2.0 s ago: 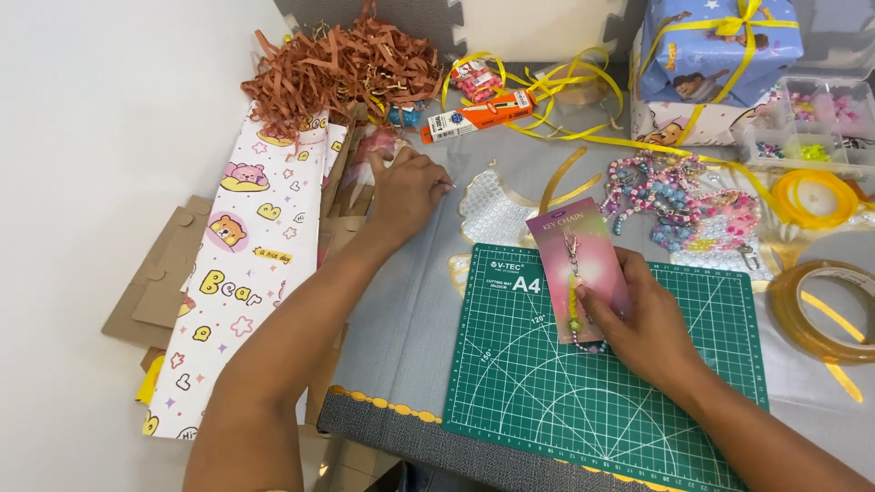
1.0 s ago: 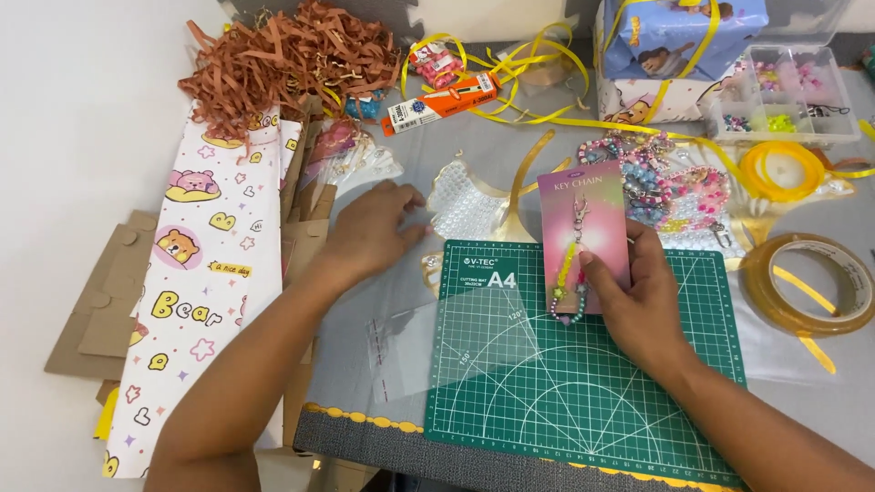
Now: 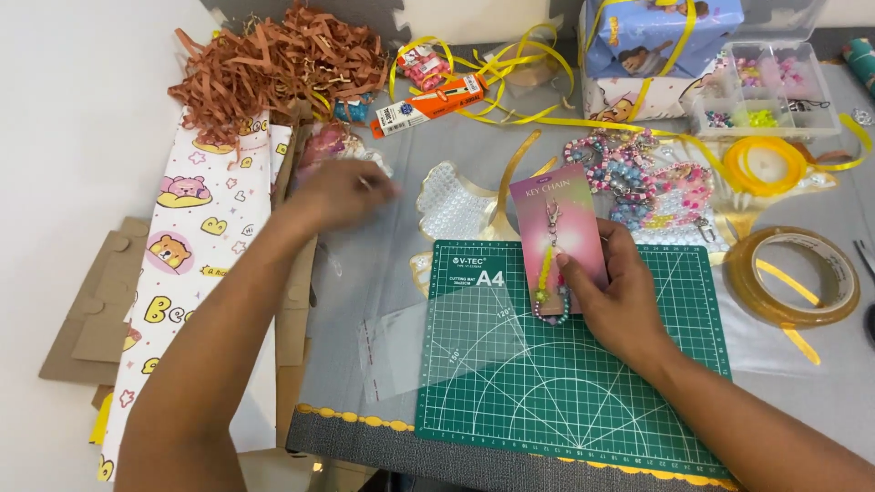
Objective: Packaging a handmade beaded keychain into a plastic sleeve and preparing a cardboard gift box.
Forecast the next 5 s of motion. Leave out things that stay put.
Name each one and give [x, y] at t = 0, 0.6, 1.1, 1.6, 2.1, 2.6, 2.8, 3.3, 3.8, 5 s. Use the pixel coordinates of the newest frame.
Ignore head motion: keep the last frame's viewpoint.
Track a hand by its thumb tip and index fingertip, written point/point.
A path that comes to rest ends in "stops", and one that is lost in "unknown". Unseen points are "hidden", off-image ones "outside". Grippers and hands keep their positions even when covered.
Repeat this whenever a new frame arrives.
beaded keychain on pink card: [559, 242] [573, 237] [570, 227] stops
clear plastic sleeve: [443, 339] [471, 301] [523, 330] [480, 277] [506, 326] [509, 323] [508, 309] [493, 280] [507, 334] [492, 275]
left hand: [396, 191]/[391, 191] [440, 303]/[438, 293] [468, 275]/[472, 273] [415, 180]/[483, 248] [472, 270]/[483, 249] [481, 291]/[493, 256] [476, 256]/[485, 243] [469, 259]/[489, 246] [477, 301]/[480, 296] [459, 233]/[457, 215]
right hand: [561, 268]/[577, 232] [589, 250]/[618, 196] [551, 318]/[549, 309] [516, 318]/[526, 322] [580, 284]/[574, 264] [523, 333]/[520, 264] [535, 303]/[538, 247] [542, 292]/[533, 258] [532, 309]/[519, 286] [512, 309]/[522, 288]

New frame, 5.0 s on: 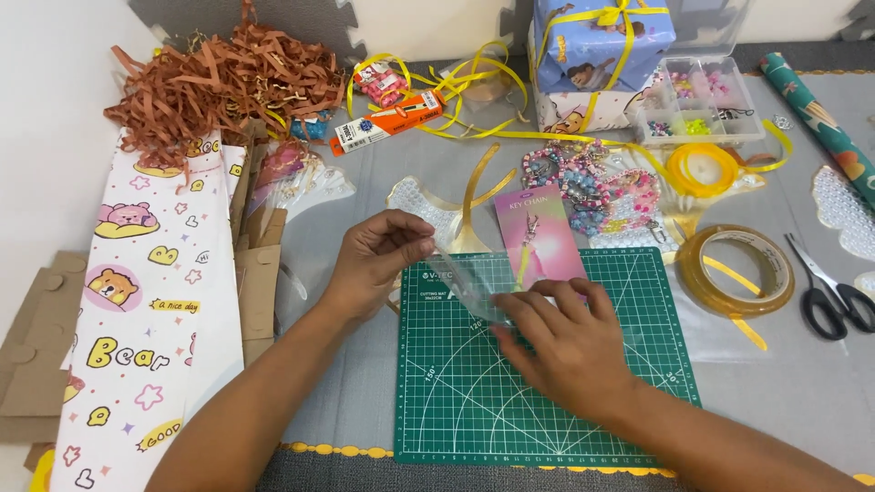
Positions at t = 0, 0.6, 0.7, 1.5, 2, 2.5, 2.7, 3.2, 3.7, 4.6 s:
beaded keychain on pink card: [539, 238] [539, 238] [539, 238] [532, 246] [539, 252] [567, 225] [578, 215] [561, 237] [608, 214] [564, 247]
clear plastic sleeve: [468, 288] [476, 288] [487, 294] [464, 344] [476, 333] [478, 319] [470, 322] [461, 330] [487, 334] [495, 390]
left hand: [432, 248]/[428, 230] [446, 278]/[442, 263] [452, 281]/[459, 253] [433, 232]/[426, 223] [441, 260]/[450, 244] [439, 259]/[451, 247] [441, 260]/[456, 249] [451, 266]/[456, 237] [462, 268]/[471, 265] [500, 346]/[506, 298]
right hand: [491, 321]/[498, 300] [480, 352]/[527, 255] [484, 347]/[510, 255] [556, 254]/[563, 245] [561, 247]/[579, 238] [594, 222]/[597, 215] [599, 218]/[592, 206] [568, 230]/[569, 218] [620, 216]/[633, 197] [575, 257]/[595, 242]

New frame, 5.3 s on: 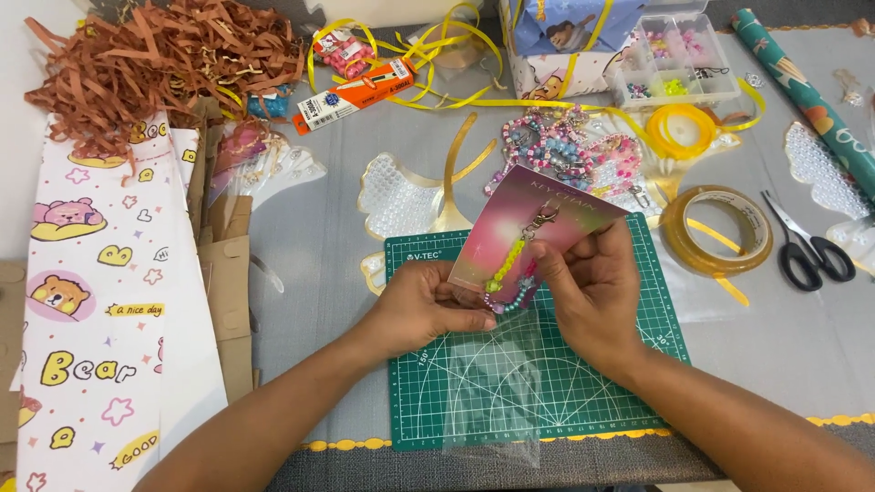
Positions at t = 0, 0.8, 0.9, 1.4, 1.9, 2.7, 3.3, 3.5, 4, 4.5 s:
beaded keychain on pink card: [530, 236] [522, 235] [519, 236] [524, 246] [500, 289] [479, 301] [467, 332] [464, 336] [464, 318] [475, 294]
clear plastic sleeve: [492, 383] [489, 373] [488, 372] [486, 374] [491, 349] [470, 335] [465, 332] [464, 335] [464, 313] [475, 292]
left hand: [493, 329]/[492, 288] [478, 271]/[494, 263] [473, 263]/[495, 261] [468, 264]/[492, 266] [457, 251]/[484, 256] [447, 243]/[471, 246] [440, 236]/[471, 236] [438, 238]/[470, 236] [421, 223]/[455, 213] [450, 238]/[454, 231]
right hand: [544, 245]/[564, 226] [528, 242]/[541, 209] [524, 244]/[536, 206] [570, 202]/[581, 149] [535, 240]/[528, 216] [526, 246]/[518, 241] [501, 270]/[495, 264] [498, 276]/[498, 271] [500, 282]/[518, 217] [503, 266]/[509, 221]

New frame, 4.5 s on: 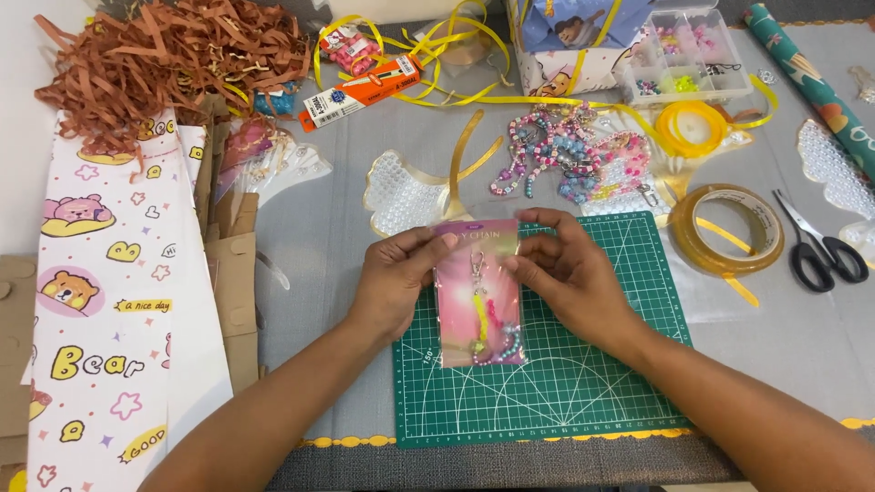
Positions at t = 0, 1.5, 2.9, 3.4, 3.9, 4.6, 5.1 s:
beaded keychain on pink card: [480, 292] [492, 315] [501, 298] [500, 260] [497, 243] [494, 304] [483, 319]
clear plastic sleeve: [480, 290] [492, 315] [501, 298] [500, 260] [497, 243] [494, 304] [483, 319]
left hand: [456, 235]/[460, 229] [456, 248]/[460, 225] [452, 239]/[455, 227] [487, 296]/[502, 285] [480, 271]/[491, 287] [471, 266]/[483, 269] [458, 244]/[468, 242]
right hand: [508, 265]/[516, 219] [521, 246]/[511, 238] [523, 253]/[519, 249] [510, 289]/[511, 301] [490, 294]/[490, 262] [559, 245]/[528, 252] [522, 258]/[509, 256]

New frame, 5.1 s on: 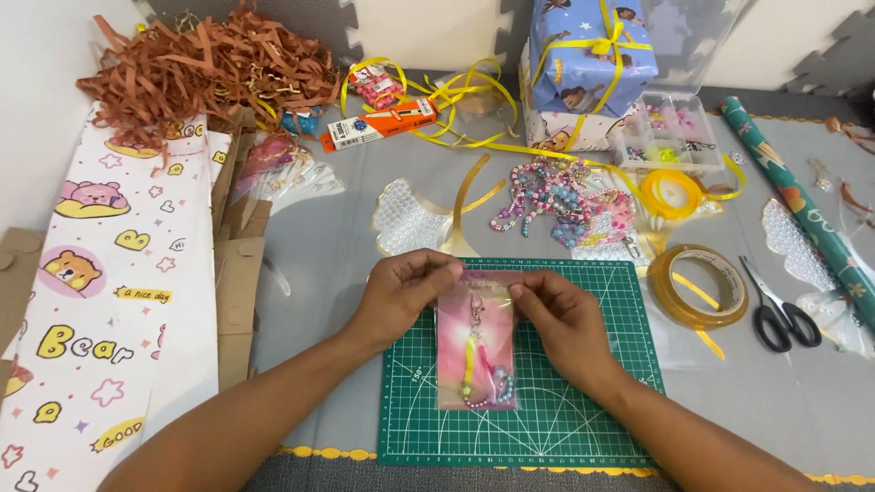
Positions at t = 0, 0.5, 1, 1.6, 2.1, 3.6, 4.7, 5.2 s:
beaded keychain on pink card: [476, 340] [478, 343] [476, 333] [487, 180] [367, 167] [356, 167] stops
clear plastic sleeve: [476, 340] [478, 343] [476, 333] [487, 180] [367, 167] [356, 167] stops
large bear-print wrapping paper sheet: [109, 301] [109, 301] [109, 301] [109, 301] [109, 301] outside hidden outside
left hand: [458, 270]/[466, 269] [462, 285]/[468, 274] [455, 271]/[456, 271] [396, 219]/[405, 211] [164, 382]/[165, 361] outside unknown
right hand: [515, 290]/[503, 287] [514, 290]/[502, 294] [522, 286]/[514, 294] [521, 159]/[526, 172] [385, 164]/[418, 131] [380, 373]/[368, 343] [245, 466]/[195, 333] [401, 169]/[334, 138]

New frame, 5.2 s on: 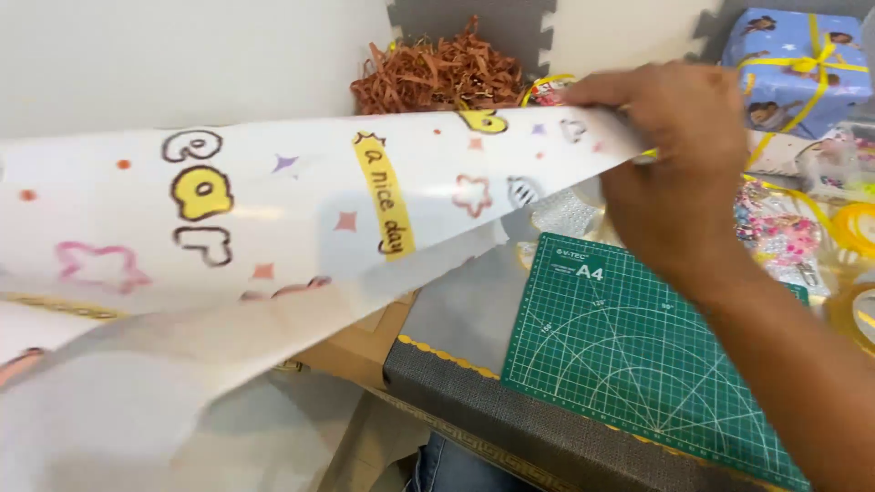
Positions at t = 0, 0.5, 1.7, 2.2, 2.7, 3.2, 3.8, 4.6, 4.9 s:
large bear-print wrapping paper sheet: [273, 246] [685, 297] [602, 307] [599, 302] [589, 310] stops
flat brown cardboard box blank: [405, 239] [405, 239] [405, 239] [405, 239] [405, 239] [392, 245] [377, 221] [460, 264] [584, 296]
small folded bear-print paper with pink cards: [366, 180] [366, 180] [366, 180] [366, 180] [335, 186] [328, 189] [336, 170] [331, 193] [331, 187]
right hand: [608, 126]/[574, 92] [715, 48]/[674, 13] [586, 333]/[583, 271] [681, 282]/[732, 239] [546, 279]/[554, 260] [419, 235]/[433, 237] [416, 210]/[417, 201] [572, 259]/[557, 252] [746, 286]/[726, 246]

